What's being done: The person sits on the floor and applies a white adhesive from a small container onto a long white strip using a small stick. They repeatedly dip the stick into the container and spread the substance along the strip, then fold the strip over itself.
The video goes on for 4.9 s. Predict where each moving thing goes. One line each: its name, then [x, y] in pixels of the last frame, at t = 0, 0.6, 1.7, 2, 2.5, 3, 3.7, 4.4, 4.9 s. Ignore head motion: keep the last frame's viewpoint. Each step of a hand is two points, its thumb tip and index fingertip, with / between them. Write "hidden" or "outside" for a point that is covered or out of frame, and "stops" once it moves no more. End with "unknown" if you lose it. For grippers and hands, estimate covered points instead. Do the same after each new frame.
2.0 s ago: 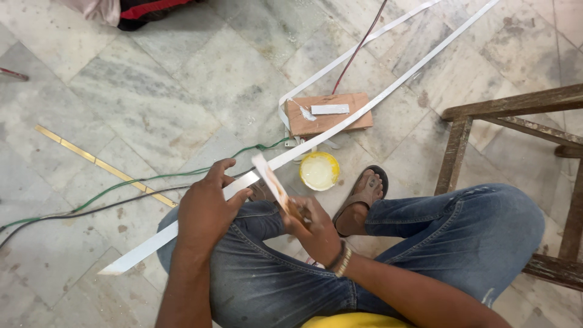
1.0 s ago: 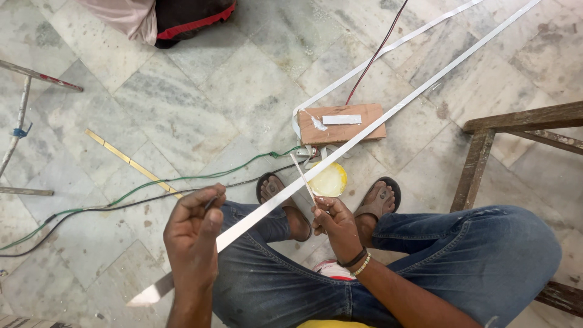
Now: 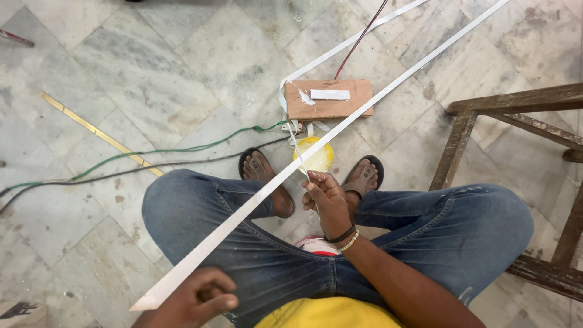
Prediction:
long white edge-banding strip: [355, 115] [369, 119] [343, 112] [338, 110] [343, 119] [354, 119] [345, 119] [353, 115] [352, 113]
flat glue spreader stick: [302, 162] [315, 157] [290, 165] [260, 176] [272, 179] [250, 175] [272, 168] [226, 162] [245, 177]
left hand: [238, 299]/[229, 290] [208, 208]/[201, 192] [187, 138]/[186, 128] [184, 142]/[183, 136] [175, 140]/[177, 125] [184, 138]/[186, 132] [178, 138]/[172, 130] [182, 130]/[180, 116] [170, 127]/[168, 115]
right hand: [311, 185]/[309, 177] [323, 179]/[320, 170] [296, 180]/[294, 173] [269, 188]/[265, 178] [278, 209]/[279, 193] [258, 186]/[253, 179] [279, 192]/[278, 182] [231, 174]/[230, 165] [253, 209]/[255, 191]

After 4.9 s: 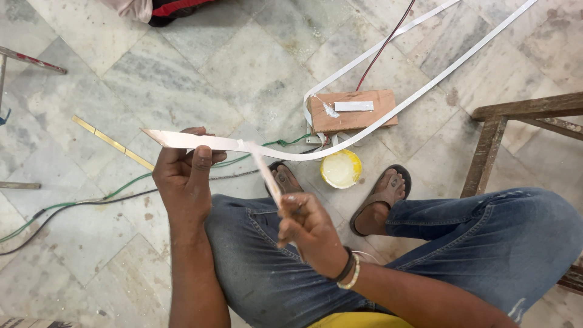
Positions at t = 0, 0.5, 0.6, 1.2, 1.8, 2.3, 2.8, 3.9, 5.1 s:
long white edge-banding strip: [381, 122] [388, 122] [389, 121] [392, 118] [358, 122] [342, 119] [329, 103] [367, 135] [376, 131]
flat glue spreader stick: [273, 189] [248, 172] [249, 176] [258, 188] [335, 167] [356, 163] [342, 163] [347, 171] [228, 157]
left hand: [205, 144]/[202, 132] [207, 144]/[205, 133] [204, 143]/[204, 133] [214, 141]/[205, 131] [137, 153]/[138, 134] [150, 135]/[167, 125] [170, 129]/[167, 114] [148, 142]/[152, 129] [207, 160]/[193, 139]
right hand: [283, 221]/[283, 202] [260, 210]/[260, 190] [259, 216]/[261, 196] [273, 224]/[273, 207] [345, 193]/[342, 182] [369, 167]/[364, 159] [348, 165]/[347, 166] [368, 177]/[361, 174] [274, 185]/[248, 160]

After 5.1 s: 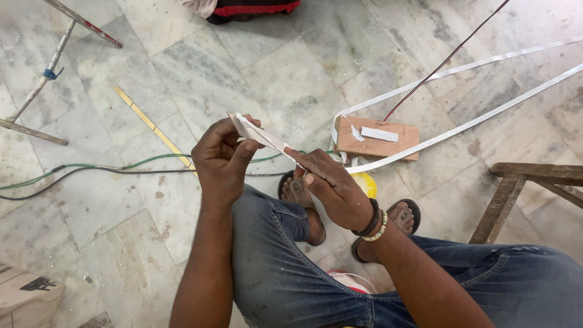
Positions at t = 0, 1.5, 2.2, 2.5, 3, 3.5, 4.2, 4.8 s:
long white edge-banding strip: [414, 149] [421, 141] [420, 140] [421, 139] [423, 140] [422, 140] [414, 143] [415, 147]
flat glue spreader stick: [273, 143] [277, 166] [279, 171] [280, 173] [279, 172] [278, 171] [290, 171] [275, 173]
left hand: [255, 140]/[246, 120] [261, 145]/[244, 123] [265, 148]/[248, 121] [268, 150]/[253, 124] [269, 146]/[252, 119] [268, 145]/[256, 125] [254, 142]/[240, 125] [257, 145]/[242, 127]
right hand: [308, 178]/[290, 150] [281, 198]/[282, 167] [286, 202]/[287, 174] [288, 204]/[288, 175] [288, 202]/[287, 174] [284, 202]/[284, 174] [290, 202]/[297, 179] [289, 209]/[286, 181]

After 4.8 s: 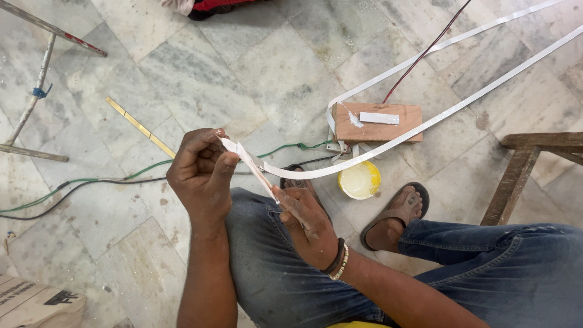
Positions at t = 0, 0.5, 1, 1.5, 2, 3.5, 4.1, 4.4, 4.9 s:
flat glue spreader stick: [262, 179] [295, 181] [261, 173] [299, 179] [283, 194] [292, 202] [280, 201] [298, 197] [297, 201]
left hand: [237, 154]/[220, 136] [225, 149]/[210, 132] [231, 148]/[217, 131] [214, 148]/[200, 128] [217, 150]/[204, 131] stops
right hand: [281, 214]/[275, 186] [309, 216]/[305, 190] [279, 207]/[274, 181] [312, 200]/[302, 184] [301, 207]/[283, 213] [306, 214]/[290, 218] [300, 220]/[283, 224] [312, 210]/[297, 213] [314, 215]/[301, 206]

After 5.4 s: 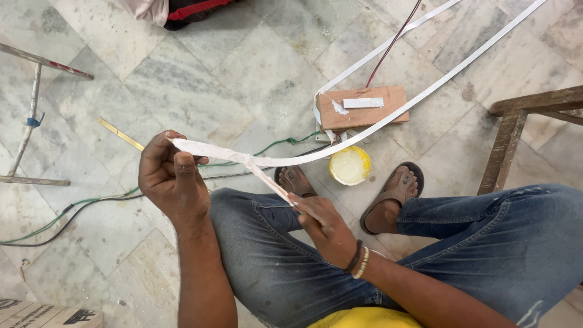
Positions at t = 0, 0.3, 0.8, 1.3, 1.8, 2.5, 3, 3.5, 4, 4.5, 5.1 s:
long white edge-banding strip: [378, 126] [375, 127] [372, 121] [372, 122] [377, 127] [382, 126] [375, 131] [378, 138] [394, 135] [419, 141] [388, 116]
flat glue spreader stick: [276, 188] [315, 167] [289, 162] [274, 157] [287, 170] [264, 178] [293, 168] [373, 176] [388, 173] stops
left hand: [184, 157]/[171, 137] [186, 159]/[176, 134] [195, 159]/[185, 135] [188, 156]/[178, 134] [186, 155]/[175, 134] [189, 150]/[179, 130] [178, 151]/[169, 132] [178, 149]/[177, 138] [191, 171]/[198, 164] [208, 182]/[204, 167] [213, 156]/[204, 130]
right hand: [302, 218]/[292, 196] [329, 178]/[319, 170] [311, 164]/[302, 174] [297, 184]/[284, 165] [298, 209]/[294, 180] [277, 222]/[275, 191] [316, 215]/[313, 188] [387, 185]/[385, 174] [392, 167]/[406, 159] [359, 151]/[349, 161] [356, 123]/[345, 119]

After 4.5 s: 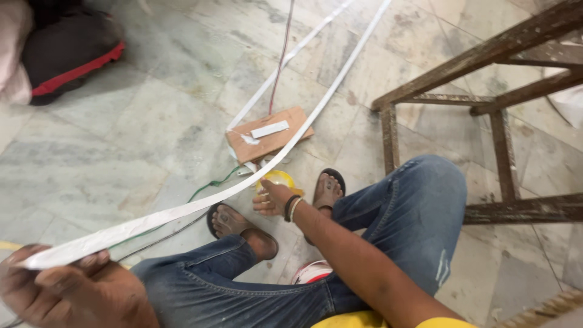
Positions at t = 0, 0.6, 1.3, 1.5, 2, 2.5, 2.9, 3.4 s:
long white edge-banding strip: [278, 159] [259, 144] [259, 143] [257, 142] [260, 141] [265, 140] [261, 134] [276, 95]
left hand: [58, 269]/[58, 254] [66, 238]/[51, 215] [20, 253]/[43, 241] [11, 260]/[34, 247] [13, 259]/[40, 248] [25, 253]/[55, 243] outside [196, 160]/[163, 128]
right hand: [265, 179]/[260, 191] [250, 156]/[239, 156] [252, 144]/[239, 142] [251, 143]/[240, 141] [252, 141]/[241, 142] [256, 141]/[240, 140] [247, 135]/[234, 133] [228, 117]/[209, 115]

